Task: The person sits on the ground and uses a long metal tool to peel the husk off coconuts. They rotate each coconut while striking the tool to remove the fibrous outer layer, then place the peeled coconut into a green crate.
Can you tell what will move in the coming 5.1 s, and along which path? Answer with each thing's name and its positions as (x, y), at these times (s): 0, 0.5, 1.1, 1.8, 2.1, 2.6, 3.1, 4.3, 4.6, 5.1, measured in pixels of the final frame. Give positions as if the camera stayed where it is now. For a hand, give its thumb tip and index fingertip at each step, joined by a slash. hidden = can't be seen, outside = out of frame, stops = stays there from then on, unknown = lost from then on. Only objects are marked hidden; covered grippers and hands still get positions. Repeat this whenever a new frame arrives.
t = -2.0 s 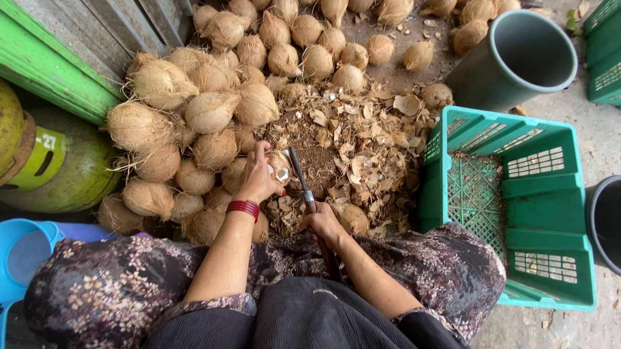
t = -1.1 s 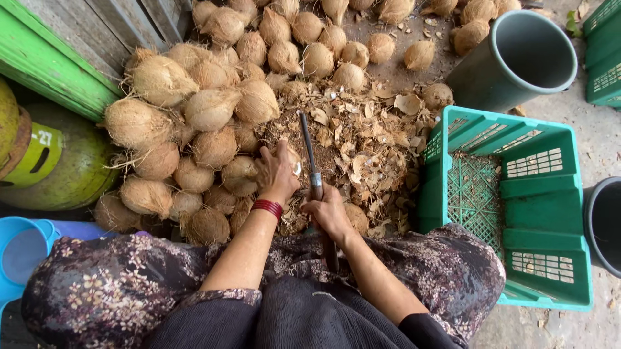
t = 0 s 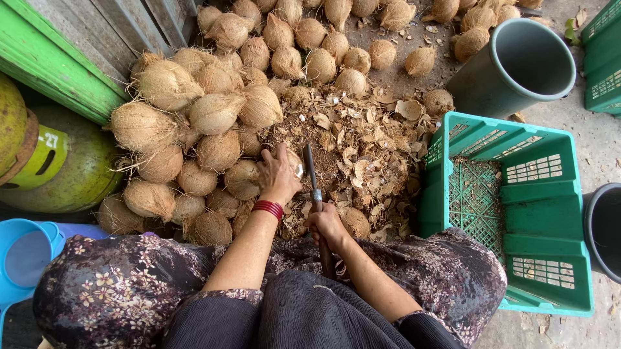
partly shelled coconut: (288, 167) (287, 165) (288, 168) (290, 173) (290, 170) (289, 173) (287, 174) (287, 174) (285, 169) (271, 168)
left hand: (297, 189)/(282, 146) (294, 188)/(281, 147) (294, 188)/(282, 146) (289, 193)/(290, 153) (289, 191)/(289, 155) (289, 189)/(289, 154) (285, 194)/(291, 158) (279, 188)/(294, 154) (282, 188)/(290, 154) (285, 187)/(261, 148)

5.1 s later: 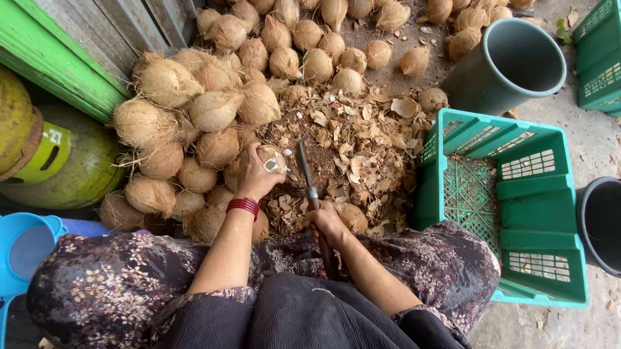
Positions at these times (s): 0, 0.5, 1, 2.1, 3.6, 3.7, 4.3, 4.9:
machete with wooden handle: (311, 194) (316, 188) (323, 183) (308, 201) (308, 197) (308, 198) (312, 188) (308, 193)
partly shelled coconut: (271, 163) (288, 165) (287, 165) (276, 164) (276, 164) (276, 166) (283, 164) (287, 172)
left hand: (284, 181)/(260, 143) (296, 185)/(286, 149) (292, 185)/(288, 151) (292, 183)/(268, 142) (290, 187)/(269, 148) (290, 185)/(267, 147) (294, 184)/(280, 149) (294, 168)/(283, 151)
right hand: (307, 221)/(310, 218) (307, 209)/(310, 207) (308, 200)/(311, 199) (304, 224)/(305, 221) (301, 221)/(303, 218) (301, 221)/(302, 217) (303, 202)/(302, 199) (303, 211)/(300, 206)

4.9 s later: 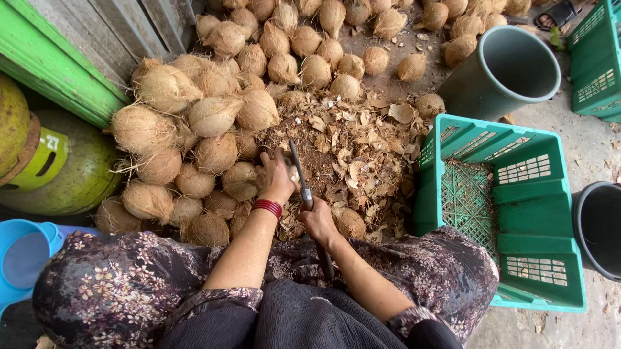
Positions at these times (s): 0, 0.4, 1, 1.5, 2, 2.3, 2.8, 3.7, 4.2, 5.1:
machete with wooden handle: (306, 194) (316, 186) (320, 186) (319, 179) (317, 177) (305, 192) (301, 189) (304, 190) (311, 179) (302, 191)
partly shelled coconut: (284, 174) (286, 165) (284, 167) (281, 165) (278, 167) (271, 168) (279, 168) (282, 166) (276, 171) (274, 169)
left hand: (291, 169)/(281, 152) (291, 187)/(281, 153) (283, 188)/(281, 154) (281, 188)/(280, 153) (283, 189)/(277, 154) (283, 192)/(267, 154) (291, 182)/(280, 152) (292, 182)/(275, 151) (287, 187)/(270, 156) (292, 183)/(268, 155)
right hand: (301, 213)/(298, 208) (307, 207)/(307, 205) (305, 201)/(307, 199) (307, 201)/(307, 202) (303, 197)/(306, 198) (299, 219)/(301, 217) (300, 210)/(300, 205) (293, 210)/(296, 208) (303, 203)/(303, 202) (296, 216)/(297, 214)

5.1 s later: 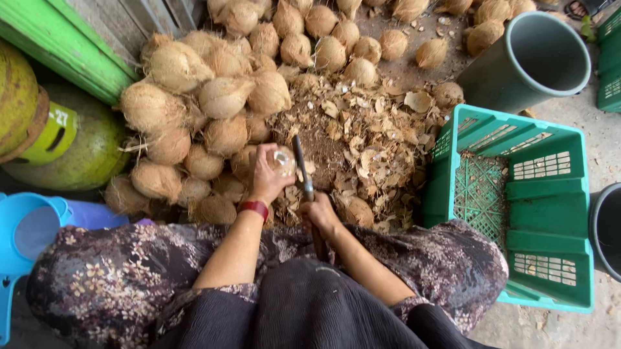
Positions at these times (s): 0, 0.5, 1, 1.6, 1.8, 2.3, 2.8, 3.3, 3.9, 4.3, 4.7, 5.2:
machete with wooden handle: (308, 186) (315, 184) (318, 183) (318, 188) (321, 188) (318, 194) (309, 195) (314, 185) (316, 190) (312, 194) stops

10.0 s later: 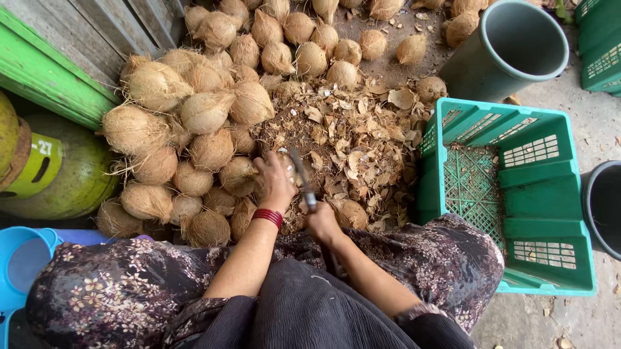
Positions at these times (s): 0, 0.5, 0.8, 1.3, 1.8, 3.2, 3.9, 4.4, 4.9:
machete with wooden handle: (310, 199) (311, 197) (306, 193) (318, 185) (306, 189) (307, 197) (307, 191) (311, 193) (306, 196)
left hand: (290, 184)/(271, 153) (286, 194)/(266, 151) (285, 185)/(277, 152) (285, 186)/(274, 149) (286, 188)/(265, 148) (282, 180)/(258, 144) (287, 190)/(273, 149) (289, 191)/(282, 157) (295, 189)/(275, 150)

